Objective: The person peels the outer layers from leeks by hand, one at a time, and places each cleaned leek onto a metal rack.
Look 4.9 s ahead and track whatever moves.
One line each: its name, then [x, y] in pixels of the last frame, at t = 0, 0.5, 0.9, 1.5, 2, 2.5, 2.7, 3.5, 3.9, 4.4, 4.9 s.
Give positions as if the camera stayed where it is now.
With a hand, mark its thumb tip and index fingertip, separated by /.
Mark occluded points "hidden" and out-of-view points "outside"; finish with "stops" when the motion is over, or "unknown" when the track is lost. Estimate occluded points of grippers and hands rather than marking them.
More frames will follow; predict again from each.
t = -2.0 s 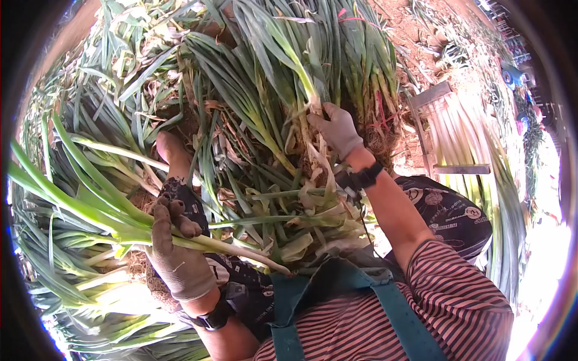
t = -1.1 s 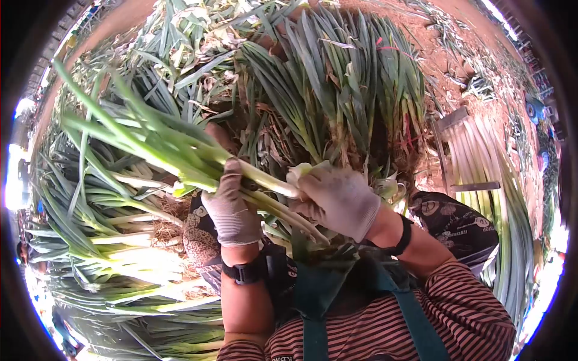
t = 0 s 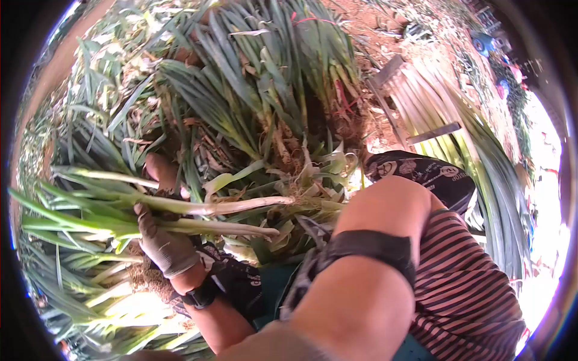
bunch of peeled leeks: [126, 227] [104, 228] [131, 222] [114, 244] [126, 217] [162, 202] [125, 212] [139, 221] [145, 240] [135, 243] [123, 243]
slender leek: [158, 203] [117, 206] [159, 197] [127, 217] [152, 183] [138, 127] [145, 84] [176, 205] [194, 226] [181, 226] [164, 211]
left hand: [137, 204]/[149, 199] [136, 209]/[147, 196] [147, 205]/[165, 193] [117, 224]/[127, 207] [150, 192]/[151, 186] [187, 185]/[191, 188] [144, 196]/[163, 206] [182, 201]/[166, 193] [212, 248]/[191, 217] [175, 216]/[162, 207] [150, 212]/[130, 195]
right hand: outside/[167, 355] [159, 241]/[177, 229] [226, 222]/[235, 225] [328, 219]/[328, 210] [227, 220]/[229, 209] [211, 151]/[211, 139] [218, 145]/[219, 129] [206, 221]/[204, 210] [217, 239]/[215, 231] [303, 172]/[306, 165] [268, 241]/[258, 220]

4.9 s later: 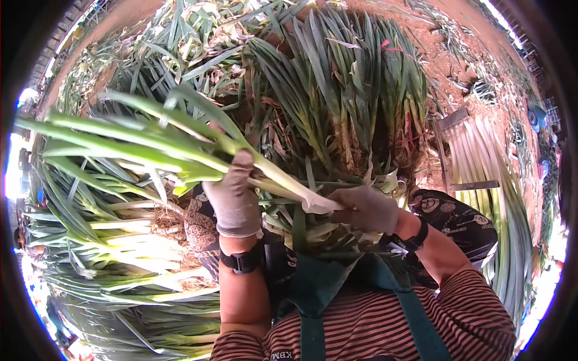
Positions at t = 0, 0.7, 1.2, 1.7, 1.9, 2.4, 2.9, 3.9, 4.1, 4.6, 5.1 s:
bunch of peeled leeks: [199, 170] [204, 166] [184, 176] [191, 171] [182, 178] [182, 178] [132, 205] outside outside hidden hidden
slender leek: [253, 158] [231, 158] [227, 166] [229, 169] [225, 170] [223, 169] [150, 179] hidden hidden hidden hidden
left hand: [249, 151]/[228, 130] [246, 153]/[245, 143] [220, 154]/[219, 149] [222, 159]/[233, 146] [211, 157]/[220, 149] [209, 158]/[220, 145] [119, 187]/[123, 161] outside outside outside [149, 229]/[142, 213]
right hand: [332, 221]/[327, 202] [344, 190]/[339, 185] [408, 178]/[404, 167] [343, 199]/[348, 195] [393, 176]/[401, 177] [357, 198]/[354, 189] [417, 176]/[422, 172] [343, 125]/[342, 115] [340, 126]/[339, 116] [351, 131]/[353, 122] [342, 140]/[347, 133]

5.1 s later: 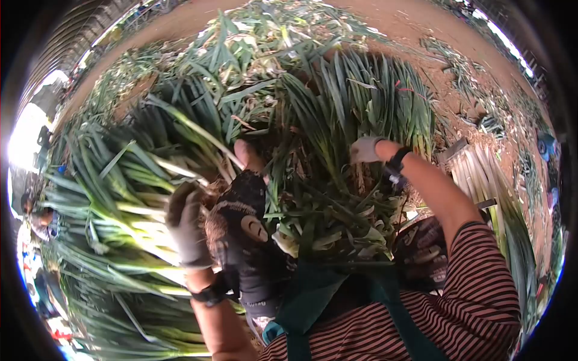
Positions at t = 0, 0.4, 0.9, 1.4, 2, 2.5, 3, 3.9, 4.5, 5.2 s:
thick leafy leek: [323, 149] [323, 150] [298, 131] [281, 112] [352, 124] [315, 62] [332, 129] [341, 122] [367, 97] [364, 116]
left hand: [196, 196]/[192, 184] [288, 157]/[289, 154] [311, 146]/[307, 150] [303, 117]/[305, 116] [384, 168]/[384, 163] [372, 155]/[359, 150] [368, 152]/[364, 150] [366, 143]/[371, 153] [366, 205]/[361, 201] [439, 232]/[440, 229]
right hand: [353, 162]/[358, 158] [330, 186]/[336, 187] [318, 183]/[328, 173] [373, 211]/[376, 199] [395, 245]/[383, 245] [394, 197]/[402, 190] [392, 202]/[403, 191] [402, 201]/[413, 195] [417, 193]/[413, 187] [398, 202]/[402, 190]

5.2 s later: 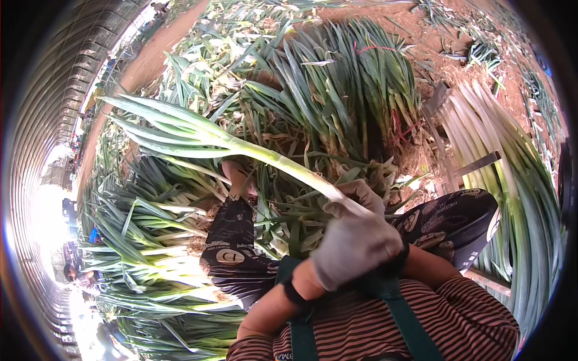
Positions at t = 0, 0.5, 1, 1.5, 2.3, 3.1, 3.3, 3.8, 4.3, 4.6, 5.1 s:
thick leafy leek: [239, 146] [224, 135] [227, 124] [245, 136] [206, 221] [232, 233] [234, 234] [230, 245] [219, 269] [194, 269] [157, 248]
left hand: [386, 238]/[385, 234] [266, 175]/[273, 175] [270, 176]/[272, 181] [280, 189]/[287, 192] [211, 216]/[216, 207] [243, 226]/[233, 219] [244, 231]/[233, 224] [241, 238]/[235, 231] [229, 264]/[218, 265] [194, 273]/[205, 258] [145, 236]/[155, 241]
right hand: [332, 208]/[337, 191] [333, 210]/[320, 228] [321, 214]/[314, 223] [333, 218]/[318, 229] [338, 191]/[339, 176] [243, 163]/[249, 151] [252, 193]/[251, 184] [262, 207]/[264, 205] [379, 128]/[376, 128] [278, 223]/[265, 208] [340, 283]/[353, 270]

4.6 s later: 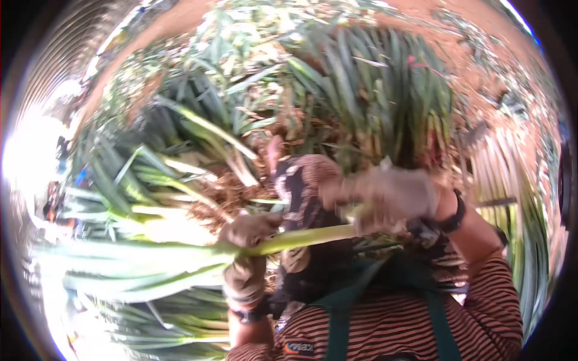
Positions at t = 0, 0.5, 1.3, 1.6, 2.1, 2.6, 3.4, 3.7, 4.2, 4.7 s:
thick leafy leek: [239, 250] [175, 210] hidden hidden hidden hidden hidden hidden hidden hidden
long leafy leek: hidden hidden hidden [364, 125] [359, 107] [250, 113] [258, 136] [258, 130] [264, 130] [271, 131]
left hand: [246, 257]/[258, 237] [157, 191]/[170, 201] [107, 186]/[111, 182] [257, 150]/[254, 143] [281, 136]/[280, 135] [277, 129]/[289, 122] [280, 154]/[286, 143] [300, 163]/[296, 143] [295, 170]/[305, 153] [272, 137]/[282, 136]
right hand: [359, 210]/[342, 190] [390, 284]/[398, 272] [387, 190]/[389, 186] [371, 150]/[374, 151] [360, 149]/[363, 153] [345, 195]/[336, 182] [361, 209]/[365, 192] [380, 215]/[360, 212] [402, 222]/[379, 250] [377, 217]/[359, 220]

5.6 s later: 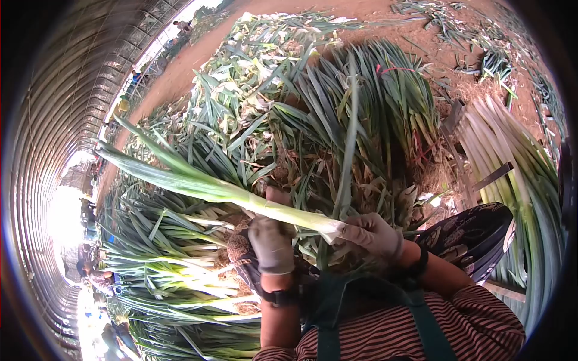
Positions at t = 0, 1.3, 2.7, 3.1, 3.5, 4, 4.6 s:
long leafy leek: [233, 194] [226, 224] [222, 278] [206, 270] [205, 248] [221, 230] [223, 246]
left hand: [269, 209]/[277, 196] [239, 228]/[247, 224] [232, 278]/[228, 265] [198, 277]/[199, 261] [191, 244]/[207, 245] [196, 224]/[204, 227] [197, 242]/[209, 243]
right hand: [346, 230]/[335, 240] [344, 240]/[338, 223] [422, 142]/[422, 148] [336, 221]/[329, 188] [310, 275]/[311, 266] [409, 263]/[411, 245] [344, 255]/[339, 260]

